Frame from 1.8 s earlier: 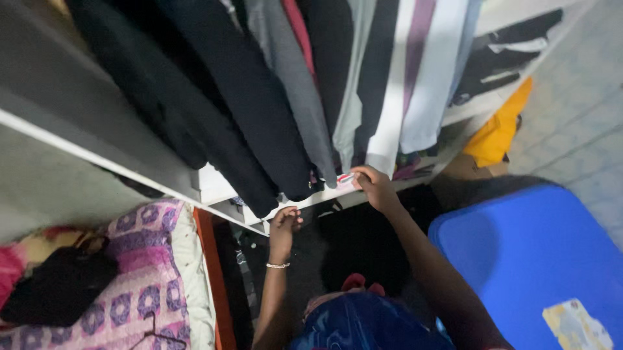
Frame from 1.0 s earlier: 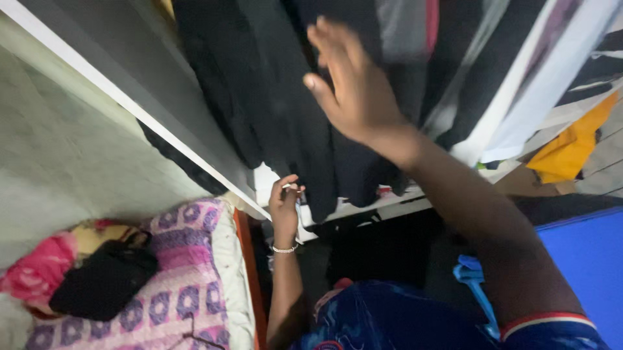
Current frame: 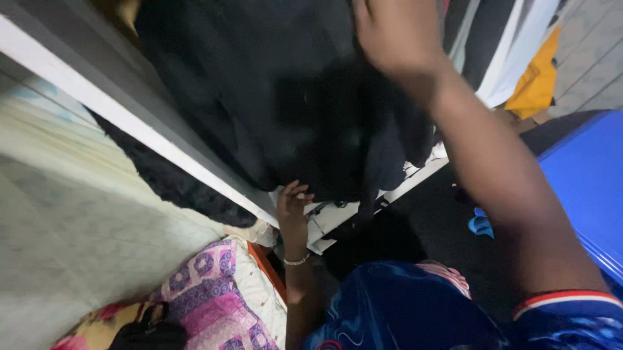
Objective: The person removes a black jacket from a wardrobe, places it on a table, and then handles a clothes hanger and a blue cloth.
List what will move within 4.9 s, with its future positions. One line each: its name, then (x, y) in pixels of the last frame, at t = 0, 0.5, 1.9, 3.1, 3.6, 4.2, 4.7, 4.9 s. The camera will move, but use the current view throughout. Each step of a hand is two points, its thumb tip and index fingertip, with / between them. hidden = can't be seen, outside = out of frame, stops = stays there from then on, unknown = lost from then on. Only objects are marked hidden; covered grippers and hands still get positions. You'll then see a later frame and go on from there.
black jacket: (307, 112) (392, 165) outside (601, 253) (576, 260) (596, 257) (594, 250) (592, 253)
reddish-brown clothes hanger: hidden (456, 101) outside outside outside outside stops
left hand: (300, 192)/(296, 180) (355, 167)/(326, 140) outside outside outside outside outside outside
right hand: (368, 10)/(372, 12) (554, 166)/(572, 154) outside outside outside outside outside outside

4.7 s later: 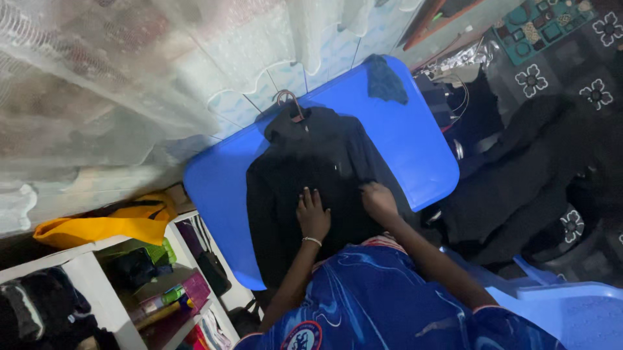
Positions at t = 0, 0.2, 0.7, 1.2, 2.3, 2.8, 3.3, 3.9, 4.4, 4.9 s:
black jacket: (316, 185) (319, 187) (321, 190) (317, 192) (328, 205) (319, 195) (324, 199) (322, 188) (320, 191) (319, 195)
reddish-brown clothes hanger: (298, 118) (298, 118) (290, 115) (282, 113) hidden hidden hidden (300, 115) stops
left hand: (327, 209)/(314, 191) (323, 199)/(314, 187) (313, 130)/(308, 124) (315, 149)/(308, 150) (326, 162)/(319, 163) (296, 125)/(289, 126) (298, 123)/(292, 121) (343, 202)/(335, 196) (347, 203)/(337, 207) (336, 198)/(327, 203)
right hand: (364, 194)/(361, 188) (339, 188)/(336, 182) (324, 185)/(321, 178) (318, 179)/(316, 174) (326, 176)/(325, 176) (329, 186)/(330, 187) (336, 218)/(332, 221) (332, 211)/(332, 223) (331, 212)/(329, 215) (331, 227)/(334, 233)

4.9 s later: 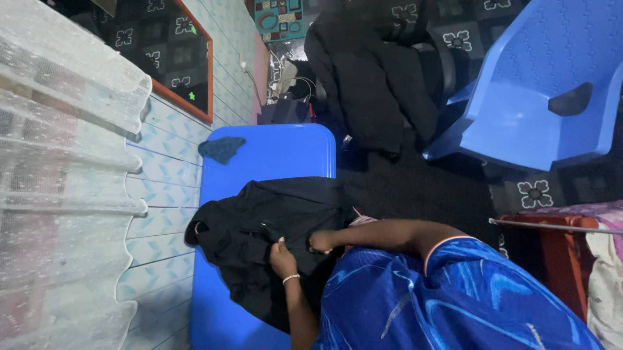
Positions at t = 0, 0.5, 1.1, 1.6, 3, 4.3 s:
black jacket: (273, 248) (277, 247) (262, 252) (265, 252) (286, 265) (281, 251)
reddish-brown clothes hanger: (198, 228) (197, 225) hidden hidden (244, 238) (256, 249)
left hand: (281, 236)/(284, 245) (226, 241)/(231, 252) (282, 241)/(279, 239) (310, 245)/(308, 245) (310, 313)/(313, 321) (246, 291)/(229, 298)
right hand: (309, 252)/(319, 252) (316, 247)/(323, 247) (314, 234)/(321, 237) (316, 240)/(321, 237) (307, 208)/(306, 214) (267, 210)/(264, 209)

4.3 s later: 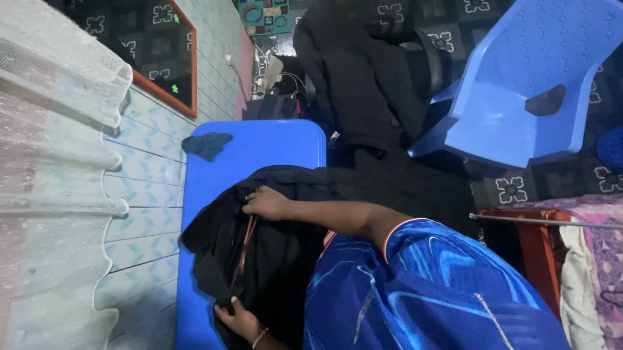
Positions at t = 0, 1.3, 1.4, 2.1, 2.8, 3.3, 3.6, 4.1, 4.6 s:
black jacket: (268, 253) (268, 253) (268, 253) (268, 253) (278, 243) (292, 276) (290, 292) (312, 277) (399, 256)
reddish-brown clothes hanger: (243, 253) (327, 236) (339, 235) (343, 248) (256, 161) (228, 206) (219, 203) stops
left hand: (233, 296)/(215, 305) (321, 263)/(324, 264) (328, 264)/(332, 267) (304, 287)/(303, 285) (245, 248)/(229, 248) (288, 273)/(280, 268) (282, 262)/(279, 258) (312, 244)/(313, 239) (397, 260)/(371, 229)
right hand: (255, 212)/(252, 212) (360, 207)/(356, 200) (372, 210)/(370, 203) (395, 224)/(391, 227) (313, 164)/(308, 164) (271, 173)/(270, 168) (293, 216)/(289, 208) (338, 243)/(332, 239) (407, 230)/(397, 221)

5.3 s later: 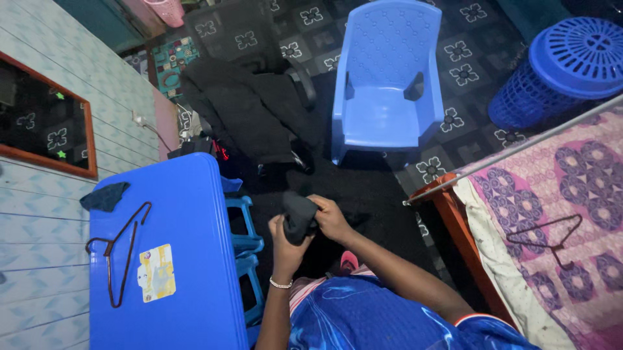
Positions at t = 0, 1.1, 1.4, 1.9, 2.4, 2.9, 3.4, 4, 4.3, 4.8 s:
black jacket: (307, 233) (298, 193) (298, 152) (285, 60) (219, 75) (247, 106) stops
small blue cloth: (104, 197) (104, 197) (104, 197) (104, 197) (104, 197) (104, 197) (104, 197) (102, 200) (115, 194) (170, 175)
left hand: (311, 235)/(288, 212) (276, 173)/(275, 163) (270, 176)/(267, 161) (241, 155)/(242, 146) (214, 118)/(214, 117) (214, 136)/(213, 135) (196, 184)/(195, 185) (193, 250)/(175, 248) (183, 247)/(175, 246) (125, 258)/(110, 265)
right hand: (306, 210)/(299, 207) (301, 203)/(298, 190) (301, 160)/(303, 153) (268, 45)/(270, 33) (184, 32)/(183, 13) (237, 138)/(236, 137) (221, 143)/(218, 142) (148, 194)/(129, 191) (156, 193)/(149, 192) (202, 171)/(201, 169)

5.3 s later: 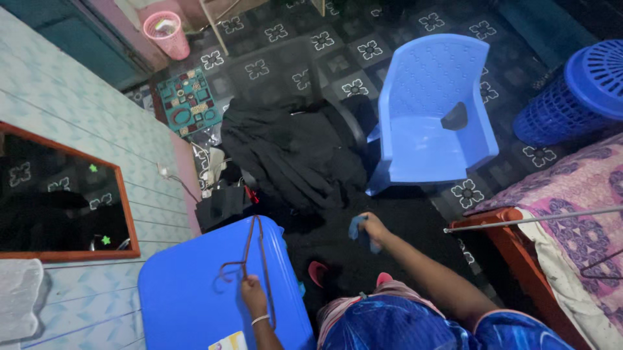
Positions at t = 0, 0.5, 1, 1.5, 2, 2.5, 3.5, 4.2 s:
reddish-brown clothes hanger: (254, 270) (333, 253) (393, 245) (370, 232) (357, 236) (378, 240) (389, 236) (349, 236)
small blue cloth: (360, 230) (401, 267) (410, 265) (414, 273) (387, 273) (411, 274) (437, 275) (392, 260)
left hand: (252, 272)/(254, 273) (329, 260)/(333, 261) (382, 264)/(381, 257) (370, 268)/(374, 277) (354, 276)/(350, 294) (361, 281)/(359, 294) (396, 270)/(402, 270) (384, 281)/(376, 272)
right hand: (355, 219)/(350, 221) (387, 247)/(383, 253) (402, 266)/(388, 267) (400, 270)/(378, 255) (380, 246)/(367, 249) (397, 247)/(383, 247) (417, 247)/(404, 245) (383, 264)/(376, 261)

